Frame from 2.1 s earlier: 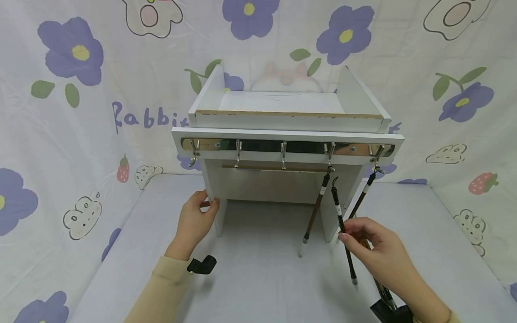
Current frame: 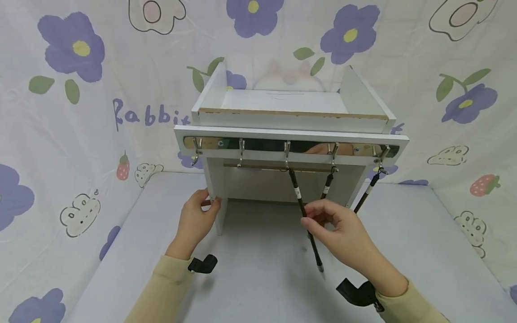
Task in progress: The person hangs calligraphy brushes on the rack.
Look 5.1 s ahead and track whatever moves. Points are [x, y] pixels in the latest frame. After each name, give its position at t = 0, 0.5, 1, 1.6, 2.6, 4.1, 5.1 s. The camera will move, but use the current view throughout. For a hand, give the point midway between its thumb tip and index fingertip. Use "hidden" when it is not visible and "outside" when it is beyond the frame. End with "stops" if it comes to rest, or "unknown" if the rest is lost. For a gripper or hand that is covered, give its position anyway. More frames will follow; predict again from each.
black calligraphy brush: [307, 222] [307, 220] [306, 219] [308, 221] [292, 219] [280, 211] [280, 207]
right hand: [304, 213] [303, 211] [304, 211] [305, 212] [291, 214] [283, 211] [329, 225]

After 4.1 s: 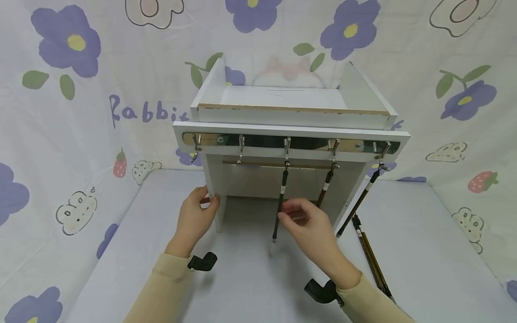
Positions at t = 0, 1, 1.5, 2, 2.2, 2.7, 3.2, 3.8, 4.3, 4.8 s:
right hand: [283, 208] [329, 222] [349, 228] [360, 233] [364, 235] [370, 241] [370, 246] [368, 250] stops

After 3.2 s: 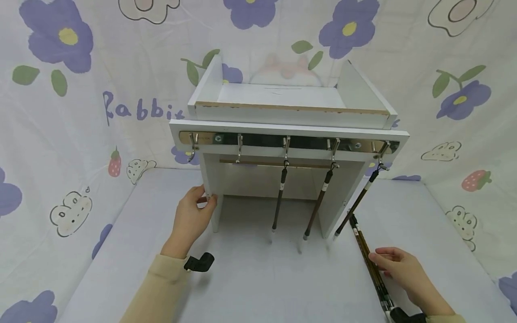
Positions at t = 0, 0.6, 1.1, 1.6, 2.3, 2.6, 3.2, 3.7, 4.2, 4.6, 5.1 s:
brown calligraphy brush with clear cap: [372, 261] [372, 261] [372, 261] [372, 260] [378, 260] [382, 256] [391, 242] [395, 231] [402, 223] [404, 220] [376, 221]
right hand: [366, 244] [365, 248] [364, 248] [363, 248] [367, 247] [371, 243] [378, 229] [381, 223] [387, 219] [387, 218] [364, 221]

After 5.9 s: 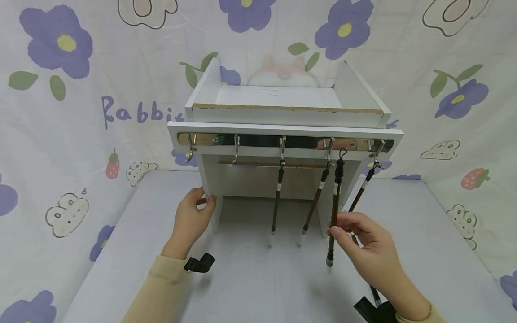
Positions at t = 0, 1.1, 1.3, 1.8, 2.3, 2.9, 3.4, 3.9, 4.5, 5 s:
brown calligraphy brush with clear cap: [334, 217] [274, 219] [268, 221] [262, 225] [263, 225] [265, 225] [266, 225] [255, 220] [241, 214] [236, 204]
right hand: [331, 221] [279, 221] [273, 222] [268, 223] [268, 222] [269, 222] [270, 222] [260, 220] [248, 215] [251, 218]

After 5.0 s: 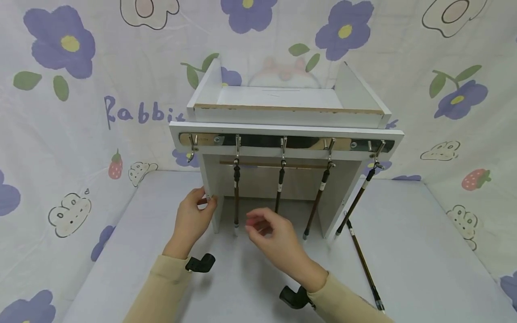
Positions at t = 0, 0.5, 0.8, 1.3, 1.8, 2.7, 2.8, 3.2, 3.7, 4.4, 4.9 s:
brown calligraphy brush with white label: [364, 264] [364, 264] [364, 264] [364, 264] [364, 264] [364, 264] [364, 264] [363, 263] [370, 262] [386, 243] [397, 226]
right hand: [251, 218] [273, 230] [299, 236] [336, 242] [361, 247] [362, 253] [362, 253] [361, 253] [363, 254] [374, 238] [382, 226]

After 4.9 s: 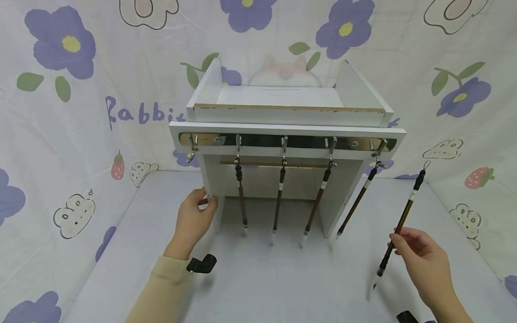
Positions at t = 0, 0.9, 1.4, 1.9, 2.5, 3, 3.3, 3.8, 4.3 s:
brown calligraphy brush with white label: [400, 226] [388, 218] [352, 218] [315, 219] [276, 219] [248, 218] [242, 217] [242, 216] [233, 218]
right hand: [384, 226] [372, 225] [345, 227] [315, 227] [284, 222] [257, 220] [250, 218] [250, 217] [243, 218]

